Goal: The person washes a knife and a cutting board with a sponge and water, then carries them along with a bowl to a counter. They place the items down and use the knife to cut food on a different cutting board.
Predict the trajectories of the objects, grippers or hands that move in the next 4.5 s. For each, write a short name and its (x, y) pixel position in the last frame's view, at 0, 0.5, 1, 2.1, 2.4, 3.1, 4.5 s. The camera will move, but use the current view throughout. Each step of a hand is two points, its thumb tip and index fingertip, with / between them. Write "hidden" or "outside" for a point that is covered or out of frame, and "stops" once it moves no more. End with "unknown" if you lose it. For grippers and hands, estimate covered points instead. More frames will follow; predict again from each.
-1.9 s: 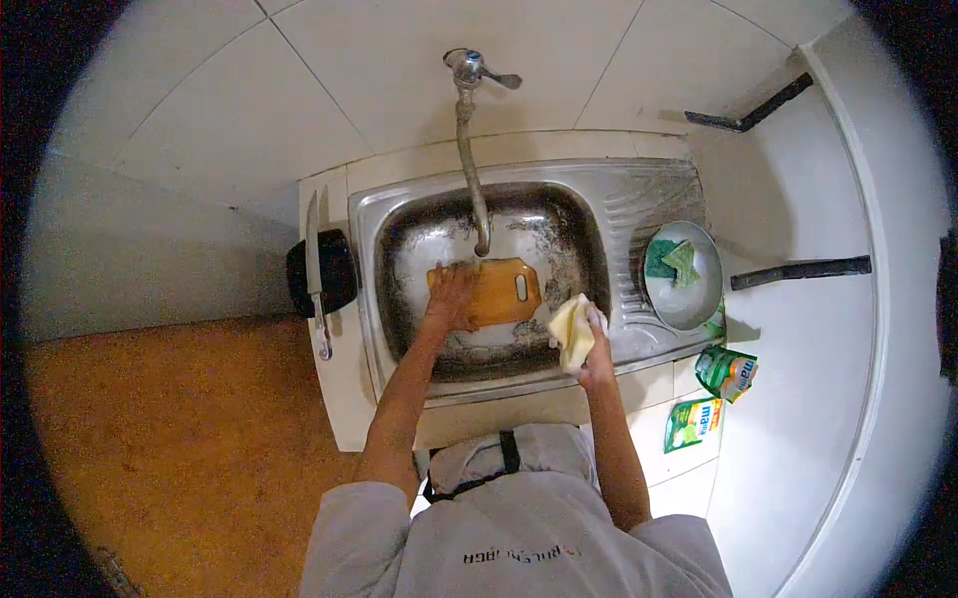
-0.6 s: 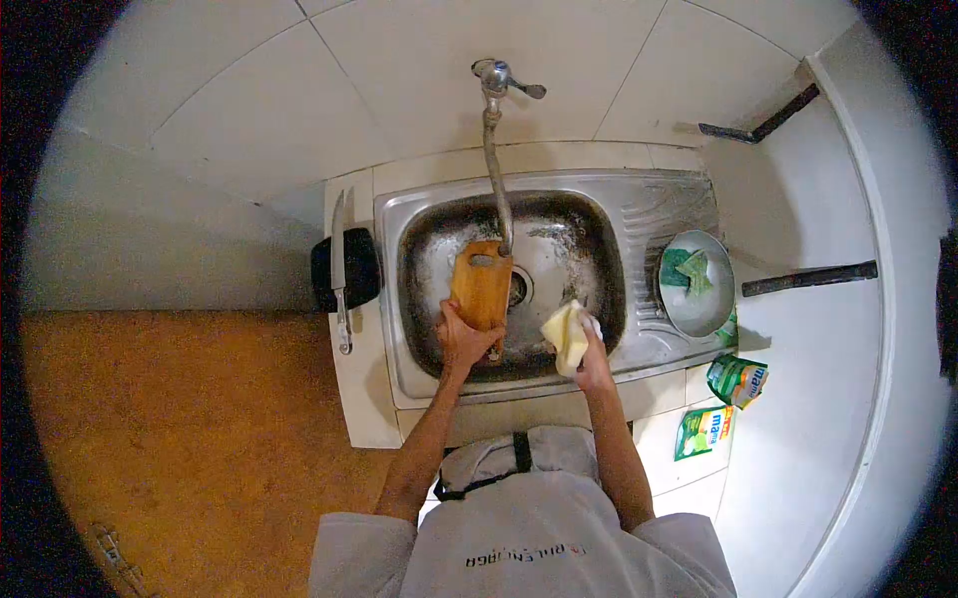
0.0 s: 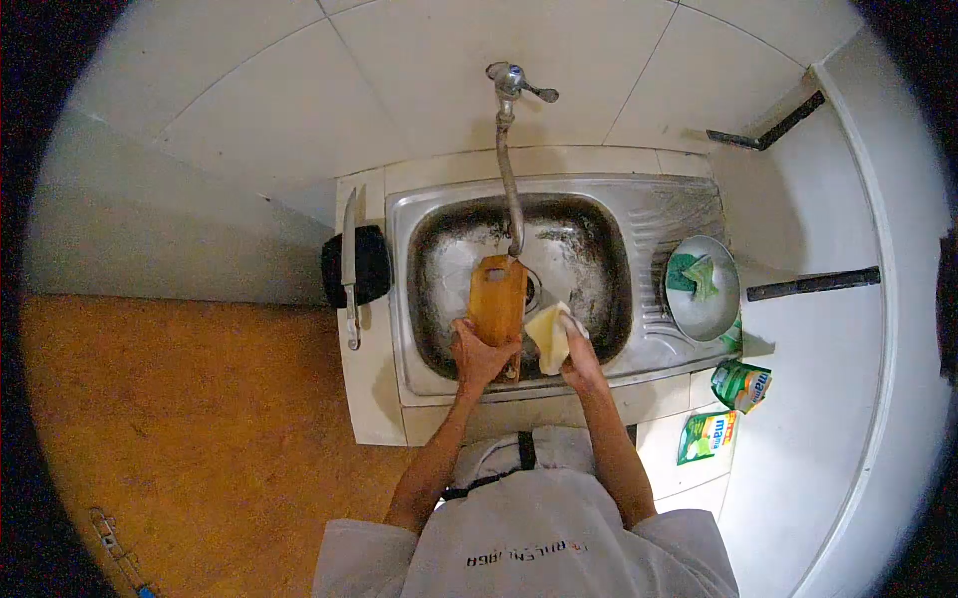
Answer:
wooden cutting board: (497, 311) (504, 314) (508, 314) (514, 286) (516, 300) (527, 328) (562, 312)
yellow sponge: (549, 336) (559, 334) (567, 334) (567, 333) (566, 322) (536, 309) (534, 336)
left hand: (515, 341)/(471, 321) (520, 344)/(477, 325) (497, 326)/(503, 307) (473, 290)/(512, 270) (475, 308)/(515, 289) (493, 332)/(531, 320) (510, 318)/(563, 314)
right hand: (561, 318)/(550, 316) (561, 321)/(558, 309) (566, 326)/(563, 309) (586, 319)/(567, 313) (563, 325)/(563, 314) (527, 331)/(536, 308) (533, 365)/(527, 342)

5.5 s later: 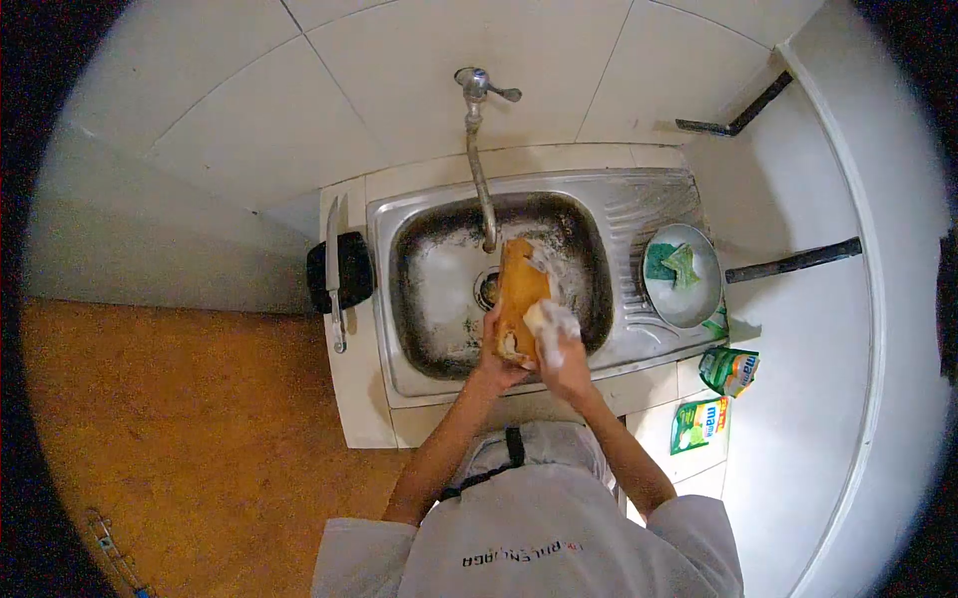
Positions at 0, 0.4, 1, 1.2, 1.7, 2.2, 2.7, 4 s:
wooden cutting board: (525, 305) (533, 306) (555, 306) (544, 315) stops
yellow sponge: (546, 327) (556, 324) (613, 317) (607, 323) (628, 320) (570, 341) (562, 342) (539, 359)
left hand: (494, 305)/(535, 298) (536, 317)/(532, 308) (512, 307)/(518, 302) (496, 299)/(532, 292) (480, 296)/(541, 288) unknown
right hand: (539, 341)/(539, 316) (542, 347)/(550, 326) (597, 337)/(603, 312) (599, 345)/(598, 317) (621, 330)/(634, 310) (573, 308)/(569, 310) (568, 305)/(563, 306) (544, 372)/(542, 360)

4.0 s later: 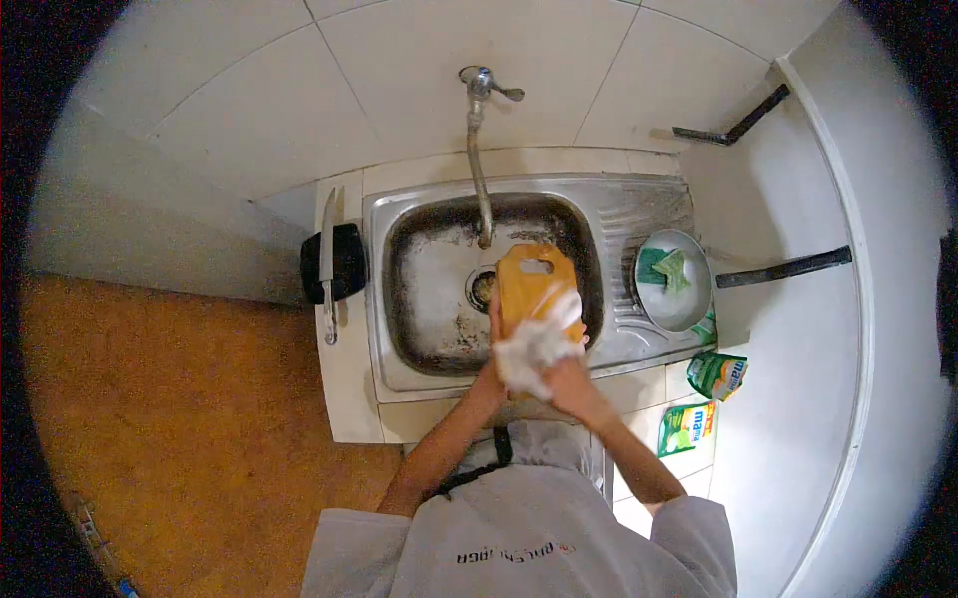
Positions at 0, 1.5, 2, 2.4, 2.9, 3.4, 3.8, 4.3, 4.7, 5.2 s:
wooden cutting board: (539, 317) (539, 320) (468, 320) (461, 315) (471, 306) (471, 301) (472, 303) stops
yellow sponge: (530, 357) (678, 295) (675, 302) stops
left hand: (501, 292)/(548, 286) (502, 292)/(568, 301) (427, 305)/(475, 291) (406, 293)/(452, 277) (435, 290)/(473, 275) (433, 283)/(468, 264) (441, 277)/(469, 259) (437, 284)/(477, 274) stops
right hand: (535, 370)/(533, 359) (662, 310)/(685, 278) (501, 297)/(503, 271) (459, 260)/(463, 246) (458, 257)/(462, 262) (481, 271)/(464, 233) (479, 275)/(463, 235) (449, 250)/(446, 235) (462, 253)/(459, 251) (482, 297)/(475, 267)

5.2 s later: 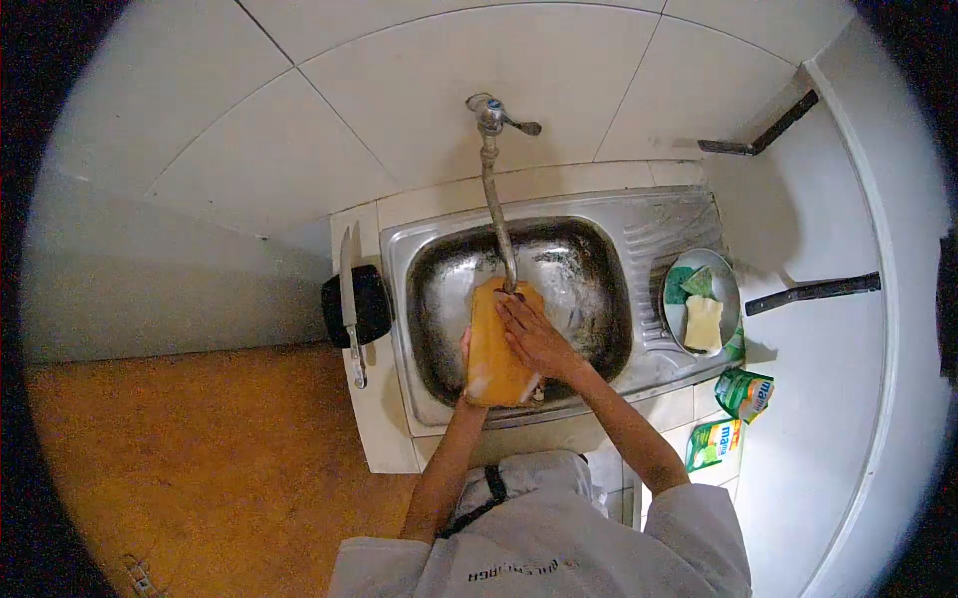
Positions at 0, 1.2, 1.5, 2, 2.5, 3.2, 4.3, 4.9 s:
wooden cutting board: (504, 344) (489, 352) (488, 356) (523, 345) (543, 323) (553, 292) (511, 304) (483, 297)
left hand: (467, 328)/(498, 308) (443, 337)/(502, 325) (449, 339)/(509, 331) (485, 326)/(545, 328) (505, 308)/(527, 323) (526, 257)/(521, 267) (481, 308)/(480, 301) (460, 308)/(455, 302)
right hand: (509, 335)/(501, 306) (521, 295)/(519, 301) (521, 297)/(518, 306) (564, 288)/(555, 296) (591, 273)/(579, 280) (609, 265)/(597, 269) (547, 279)/(549, 277) (511, 286)/(513, 280)

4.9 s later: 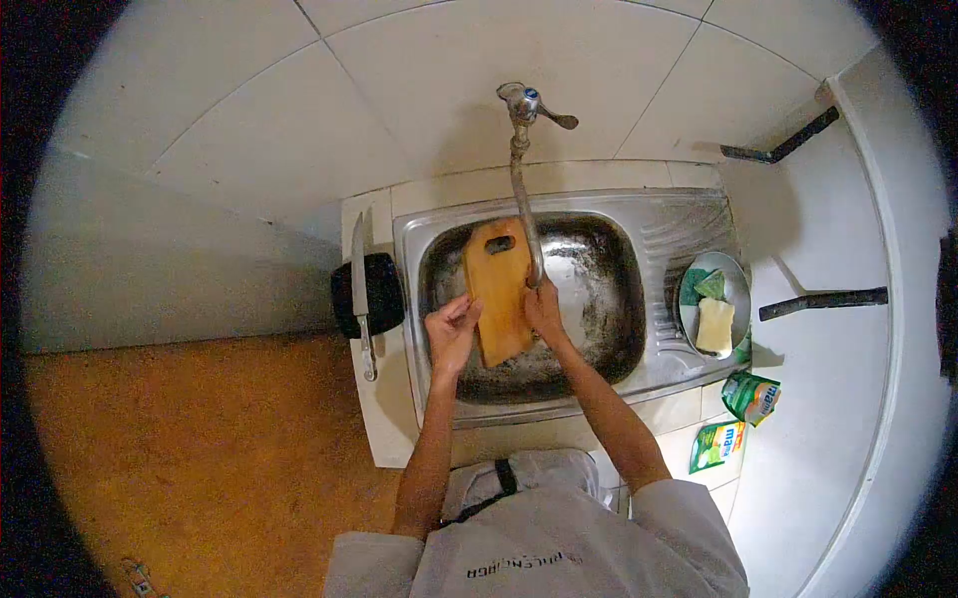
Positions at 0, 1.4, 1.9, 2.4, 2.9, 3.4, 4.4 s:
wooden cutting board: (500, 292) (531, 272) (555, 276) (519, 307) (500, 311) (519, 329) (561, 293)
left hand: (478, 303)/(473, 296) (491, 276)/(494, 266) (517, 276)/(520, 265) (484, 311)/(482, 297) (463, 319)/(461, 308) (478, 330)/(477, 319) (521, 282)/(527, 280)
right hand: (527, 281)/(529, 275) (568, 276)/(566, 268) (583, 288)/(582, 275) (555, 309)/(548, 297) (541, 302)/(532, 301) (557, 319)/(547, 324) (585, 327)/(594, 300)

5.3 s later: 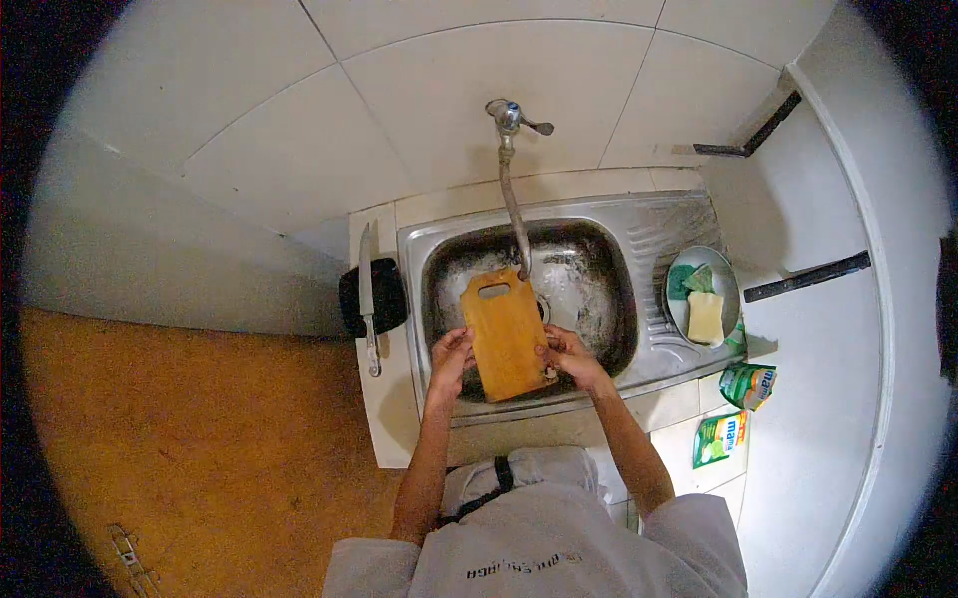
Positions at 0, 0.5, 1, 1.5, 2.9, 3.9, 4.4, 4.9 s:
wooden cutting board: (507, 335) (529, 340) (572, 308) (545, 324) (470, 326) (483, 316) (518, 301) (551, 299)
left hand: (469, 332)/(471, 331) (492, 331)/(497, 331) (513, 298)/(520, 304) (498, 308)/(509, 313) (428, 360)/(421, 334) (424, 338)/(429, 321) (447, 308)/(462, 295) (486, 286)/(496, 280)
right hand: (538, 349)/(537, 323) (558, 354)/(559, 342) (593, 346)/(603, 325) (577, 362)/(569, 339) (525, 301)/(524, 306) (542, 294)/(530, 292) (577, 301)/(575, 291) (605, 310)/(604, 299)

